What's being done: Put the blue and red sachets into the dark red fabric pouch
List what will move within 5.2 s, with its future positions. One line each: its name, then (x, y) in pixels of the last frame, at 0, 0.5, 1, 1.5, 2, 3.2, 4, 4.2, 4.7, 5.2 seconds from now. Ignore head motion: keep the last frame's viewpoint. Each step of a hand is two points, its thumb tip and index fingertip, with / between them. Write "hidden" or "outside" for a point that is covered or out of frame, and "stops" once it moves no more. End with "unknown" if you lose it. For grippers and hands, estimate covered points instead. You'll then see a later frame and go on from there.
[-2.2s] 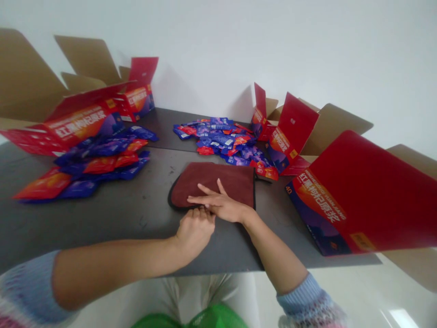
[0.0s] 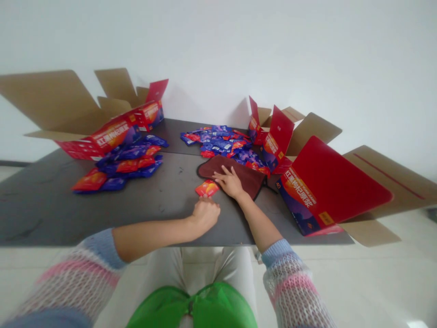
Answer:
dark red fabric pouch: (232, 177) (226, 180) (232, 178) (218, 181) (231, 176) (226, 177) (222, 176) (222, 176) (211, 180) (213, 177)
blue and red sachet: (207, 190) (202, 193) (205, 191) (205, 190) (205, 189) (205, 190) (201, 191) (204, 191) (201, 193) (198, 195)
right hand: (214, 180)/(210, 177) (205, 190)/(202, 178) (211, 183)/(209, 175) (205, 189)/(195, 188) (213, 181)/(210, 173) (219, 178)/(215, 180) (206, 194)/(197, 194) (211, 184)/(202, 182) (208, 194)/(199, 190) (207, 189)/(201, 180)

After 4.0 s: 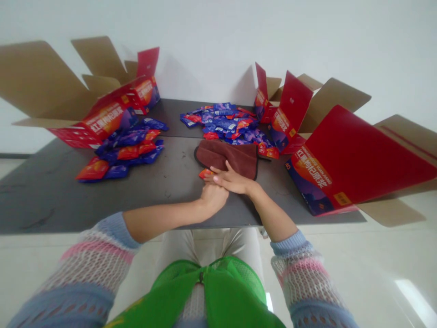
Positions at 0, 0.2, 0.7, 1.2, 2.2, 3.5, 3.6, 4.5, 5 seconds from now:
dark red fabric pouch: (227, 159) (228, 158) (216, 164) (218, 160) (213, 168) (193, 163) (195, 156) (207, 162) (216, 168)
blue and red sachet: (206, 175) (209, 175) (206, 177) (203, 179) hidden (200, 183) (203, 179) (201, 183) (200, 186)
left hand: (220, 192)/(219, 191) (222, 189)/(217, 190) (221, 191)/(218, 192) (223, 189)/(216, 190) (225, 188)/(218, 191) (219, 190)/(218, 192) (220, 189)/(217, 192) (220, 177)/(209, 177) unknown
right hand: (212, 178)/(202, 179) (216, 167)/(207, 166) (214, 178)/(204, 174) (213, 173)/(206, 164) (217, 171)/(212, 174) (195, 176)/(187, 171) (196, 170)/(190, 161) (222, 179)/(212, 180) (239, 198)/(232, 198)

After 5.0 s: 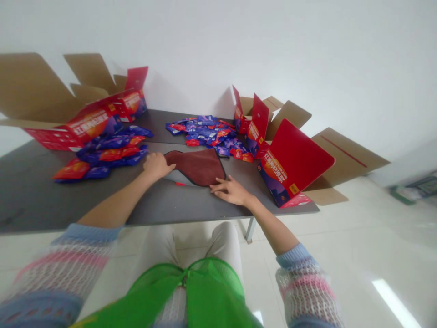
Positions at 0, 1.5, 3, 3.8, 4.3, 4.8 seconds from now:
dark red fabric pouch: (195, 168) (202, 168) (201, 180) (208, 170) (208, 176) (205, 177)
blue and red sachet: (180, 184) (179, 173) (192, 164) (194, 177) (188, 181) (188, 183)
right hand: (215, 193)/(210, 194) (197, 165)/(201, 156) (193, 186)/(183, 185) (199, 168)/(198, 163) (193, 179)/(193, 174) (194, 180)/(190, 177)

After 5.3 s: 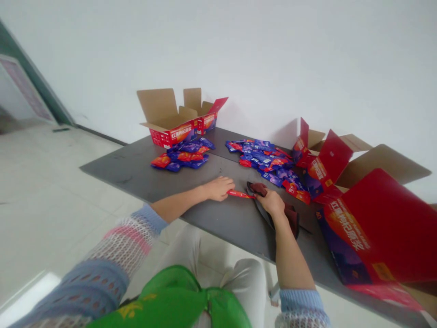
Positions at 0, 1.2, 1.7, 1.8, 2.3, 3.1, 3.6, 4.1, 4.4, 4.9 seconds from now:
blue and red sachet: (238, 194) (169, 148) (187, 148) stops
blue and red sachet: hidden hidden hidden hidden hidden (239, 151) (236, 194) (238, 196) (239, 196) (243, 197)
left hand: (227, 193)/(232, 191) (190, 148)/(181, 141) (232, 158)/(231, 156) unknown
right hand: (255, 194)/(258, 191) (256, 193)/(260, 190) (256, 193)/(260, 190) (256, 193)/(261, 190) (254, 193)/(257, 188) (255, 192)/(260, 187) (260, 189)/(264, 182) (256, 189)/(261, 184) (255, 189)/(261, 186) (258, 187)/(259, 181)

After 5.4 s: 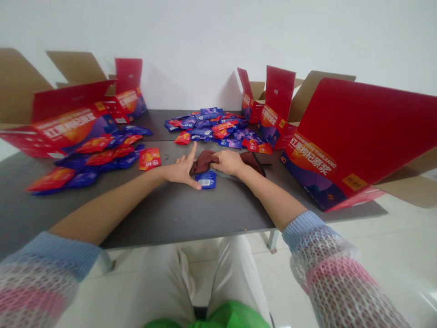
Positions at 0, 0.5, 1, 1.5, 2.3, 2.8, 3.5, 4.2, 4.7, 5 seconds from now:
dark red fabric pouch: (225, 164) (220, 175) (234, 160) (218, 168) (234, 162) (226, 178) (228, 176) (224, 160) (217, 167) (229, 163)
blue and red sachet: (207, 179) (208, 176) (208, 174) (208, 173) (207, 172) (200, 185) (196, 191) (202, 174) stops
right hand: (210, 165)/(211, 163) (205, 183)/(205, 176) (219, 158)/(216, 151) (209, 171)/(205, 170) (220, 158)/(216, 154) (212, 176)/(209, 171) (212, 178)/(202, 171) (212, 164)/(207, 159) (200, 170)/(195, 164) (212, 162)/(209, 155)

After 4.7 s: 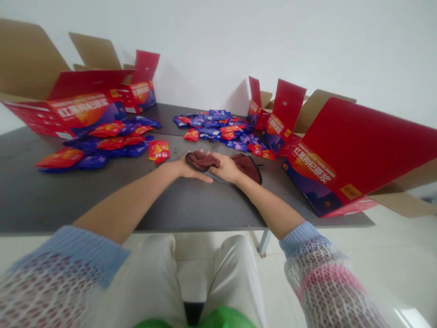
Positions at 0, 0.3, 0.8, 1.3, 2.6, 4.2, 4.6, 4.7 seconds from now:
dark red fabric pouch: (224, 168) (234, 166) (237, 162) (246, 163) (246, 157) (238, 163) (262, 162) (252, 155)
blue and red sachet: (208, 172) (208, 172) (211, 170) (214, 170) (215, 169) (208, 168) (219, 164) (216, 155)
left hand: (208, 183)/(214, 161) (208, 184)/(213, 163) (210, 181)/(215, 163) (209, 178)/(214, 162) (209, 176)/(214, 160) (209, 176)/(211, 163) (209, 166)/(210, 160) (204, 155)/(205, 155)
right hand: (208, 169)/(203, 162) (219, 163)/(216, 156) (226, 161)/(220, 152) (237, 162)/(228, 166) (237, 157)/(228, 158) (225, 170)/(217, 169) (243, 157)/(237, 153) (242, 150)/(237, 139)

